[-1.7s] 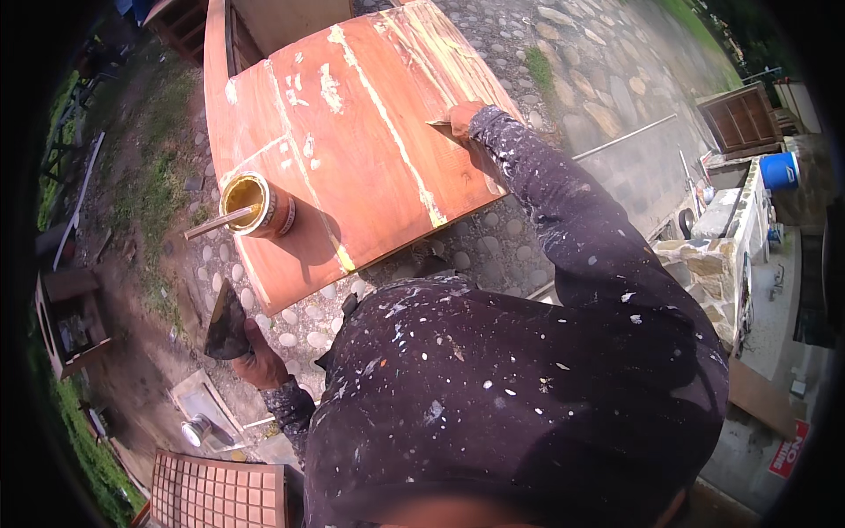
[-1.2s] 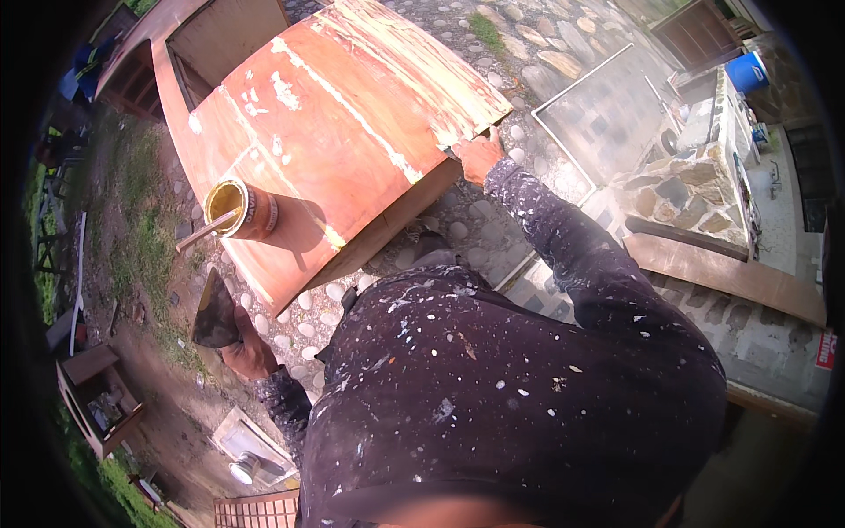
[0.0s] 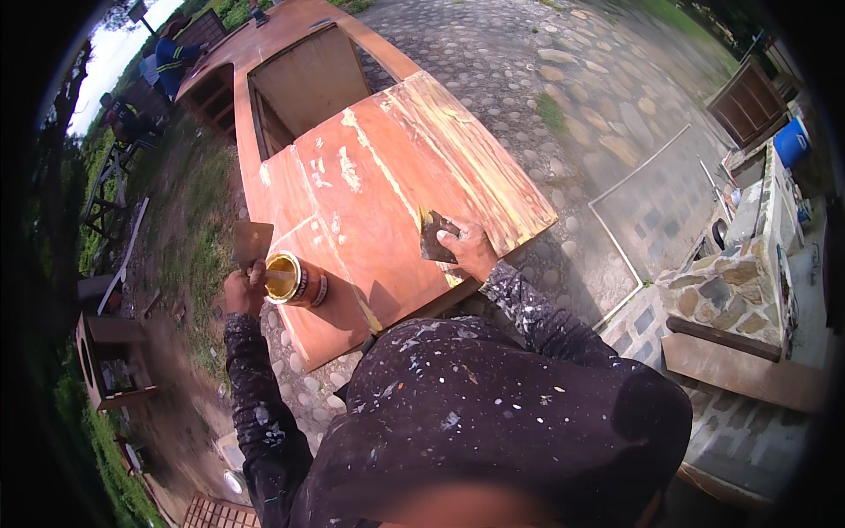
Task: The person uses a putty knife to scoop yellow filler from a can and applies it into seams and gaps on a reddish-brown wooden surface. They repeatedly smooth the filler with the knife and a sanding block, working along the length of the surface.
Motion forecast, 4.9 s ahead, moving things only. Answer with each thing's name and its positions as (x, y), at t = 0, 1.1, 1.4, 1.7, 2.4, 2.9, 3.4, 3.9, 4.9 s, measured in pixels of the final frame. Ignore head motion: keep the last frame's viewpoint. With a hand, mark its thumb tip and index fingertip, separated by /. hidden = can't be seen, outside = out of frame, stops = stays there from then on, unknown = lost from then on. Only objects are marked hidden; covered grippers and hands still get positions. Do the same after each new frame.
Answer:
wide putty knife with dark handle: (251, 247) (193, 238) (235, 225) (217, 265) (283, 352) (283, 352) (282, 344) (283, 334) (283, 342)
flat rectangular metal scraper: (438, 238) (311, 280) (306, 285) (326, 247) (379, 107) (375, 101) (408, 138) (455, 194) (425, 162)
long flat stirring stick: (275, 275) (239, 278) (260, 283) (262, 278) (256, 290) stops
left hand: (259, 262)/(257, 277) (210, 258)/(218, 284) (245, 251)/(240, 273) (246, 269)/(246, 305) (295, 367)/(286, 358) (299, 349)/(288, 351) (298, 356)/(290, 348) stops
right hand: (441, 235)/(436, 223) (306, 265)/(302, 264) (306, 270)/(302, 271) (327, 231)/(315, 239) (391, 101)/(377, 104) (383, 99)/(372, 100) (418, 139)/(409, 137) (467, 192)/(461, 188) (445, 163)/(429, 162)

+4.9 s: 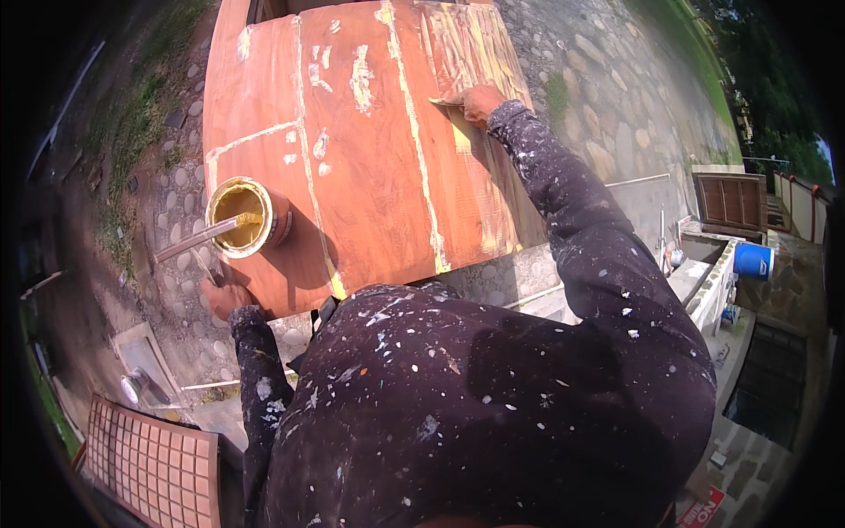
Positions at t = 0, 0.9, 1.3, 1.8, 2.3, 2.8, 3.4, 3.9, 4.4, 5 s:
wide putty knife with dark handle: (209, 269) (203, 248) (202, 253) (204, 250) (205, 249) (206, 249) (205, 246) (210, 245) (213, 262) (214, 282)
flat rectangular metal scraper: (448, 104) (483, 258) (481, 171) (485, 242) (478, 258) (466, 246) (467, 262) (467, 141) (425, 14) (414, 22)
left hand: (226, 285)/(216, 273) (223, 266)/(215, 261) (223, 271)/(216, 266) (224, 265)/(215, 259) (226, 261)/(218, 258) (225, 265)/(216, 260) (228, 264)/(217, 259) (226, 268)/(218, 261) (224, 286)/(213, 275) (230, 296)/(216, 286)
right hand: (470, 117)/(451, 105) (474, 275)/(475, 265) (497, 183)/(490, 176) (505, 249)/(488, 227) (501, 273)/(484, 253) (486, 254)/(470, 235) (480, 275)/(467, 259) (487, 152)/(473, 135) (445, 15)/(424, 11) (436, 27)/(416, 21)

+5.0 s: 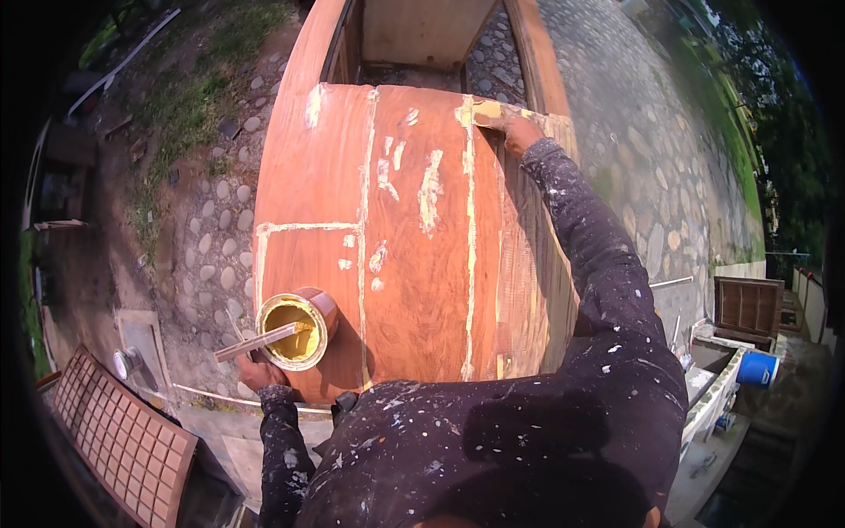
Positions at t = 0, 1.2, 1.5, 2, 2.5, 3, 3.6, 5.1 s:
wide putty knife with dark handle: (243, 338) (241, 331) (243, 340) (244, 326) (244, 332) (245, 320) stops
flat rectangular metal scraper: (490, 123) (505, 162) (489, 95) (477, 233) (481, 137) (484, 276) (488, 163) (493, 238)
left hand: (257, 356)/(244, 341) (251, 346)/(244, 337) (253, 346)/(249, 343) stops
right hand: (511, 135)/(493, 122) (513, 175)/(517, 170) (498, 100)/(487, 96) (468, 259)/(472, 255) (493, 143)/(487, 137) (481, 297)/(485, 297) (504, 174)/(489, 161) (494, 255)/(495, 249)

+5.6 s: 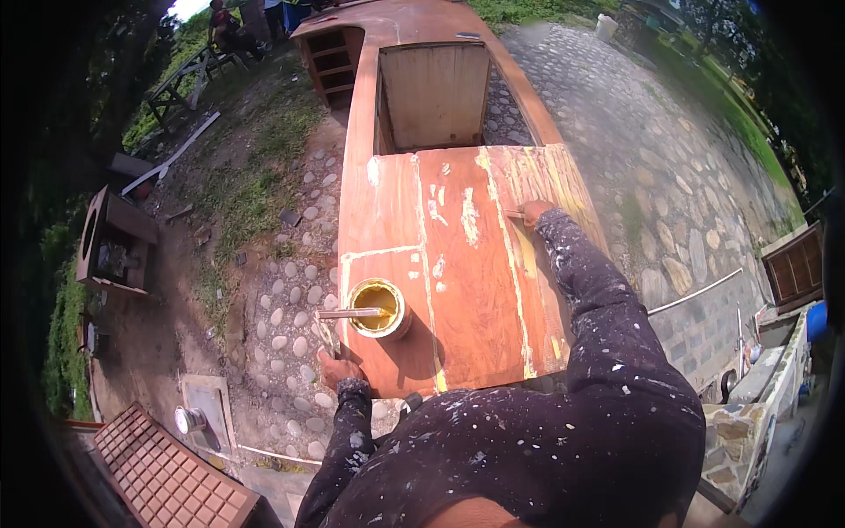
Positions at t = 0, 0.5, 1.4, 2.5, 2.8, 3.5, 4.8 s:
wide putty knife with dark handle: (329, 341) (333, 328) (315, 363) (343, 304) (334, 292) (361, 340) (311, 258)
flat rectangular metal scraper: (516, 215) (524, 299) (409, 254) (403, 319) (432, 307) (384, 321) (417, 315)
left hand: (338, 357)/(329, 352) (342, 346)/(334, 345) (317, 376)/(327, 371) (332, 324)/(341, 309) (327, 316)/(335, 308) (362, 351)/(368, 346) (341, 272)/(329, 271)
right hand: (525, 224)/(521, 216) (536, 305)/(531, 294) (427, 259)/(411, 245) (406, 330)/(394, 304) (457, 311)/(426, 286) (399, 329)/(393, 313) (419, 306)/(419, 300)

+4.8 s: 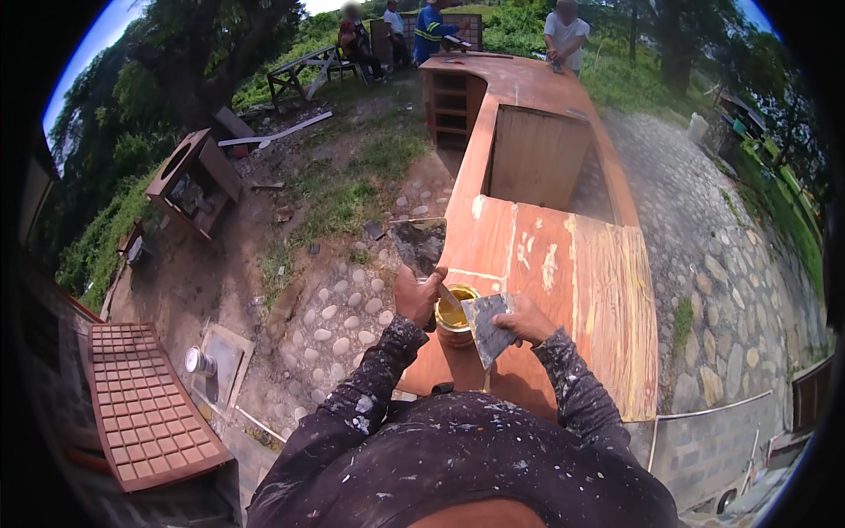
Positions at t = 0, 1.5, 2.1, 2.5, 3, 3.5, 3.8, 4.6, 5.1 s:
wide putty knife with dark handle: (420, 248) (468, 319) (415, 276) (410, 248) (462, 244) (435, 258) (364, 279) (359, 295) (333, 292)
flat rectangular metal scraper: (490, 326) (522, 288) (506, 305) (496, 326) (472, 324) (514, 335) (589, 323) (586, 362) (578, 426)
long flat stirring stick: (449, 297) (430, 301) (436, 305) (436, 294) (455, 294) (450, 295) (440, 280) stops
left hand: (442, 268)/(431, 264) (451, 335)/(450, 328) (408, 299)/(392, 288) (422, 269)/(413, 279) (453, 271)/(446, 256) (452, 285)/(437, 276) (393, 296)/(375, 282) (385, 314)/(376, 299) (356, 308)/(349, 295)
right hand: (495, 318)/(495, 316) (514, 275)/(508, 287) (515, 297)/(514, 288) (501, 313)/(499, 309) (477, 317)/(474, 314) (527, 330)/(515, 319) (603, 329)/(598, 317) (595, 371)/(587, 359) (583, 443)/(584, 426)

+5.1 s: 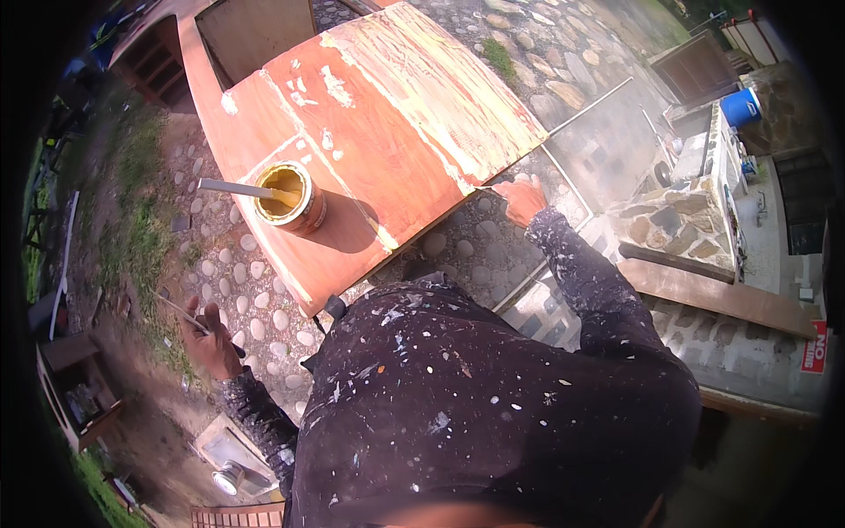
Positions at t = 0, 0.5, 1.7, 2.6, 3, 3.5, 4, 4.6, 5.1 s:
wide putty knife with dark handle: (185, 315) (205, 309) (227, 255) (295, 246) (307, 234) (275, 166) (339, 84) (303, 302) (265, 302)
flat rectangular metal scraper: (488, 190) (425, 131) (500, 167) (501, 153) (486, 188) (314, 110) (380, 97) (331, 29) (330, 38)
left hand: (210, 301)/(198, 298) (244, 291)/(219, 284) (271, 278)/(241, 246) (285, 257)/(301, 275) (297, 251)/(307, 264) (263, 184)/(282, 190) (328, 134)/(328, 87) (314, 313)/(302, 307) (266, 297)/(266, 301)
right hand: (508, 200)/(493, 186) (445, 129)/(424, 129) (509, 178)/(499, 162) (507, 157)/(495, 145) (496, 193)/(476, 184) (357, 119)/(308, 136) (398, 74)/(371, 74) (342, 26)/(330, 28) (344, 33)/(326, 35)

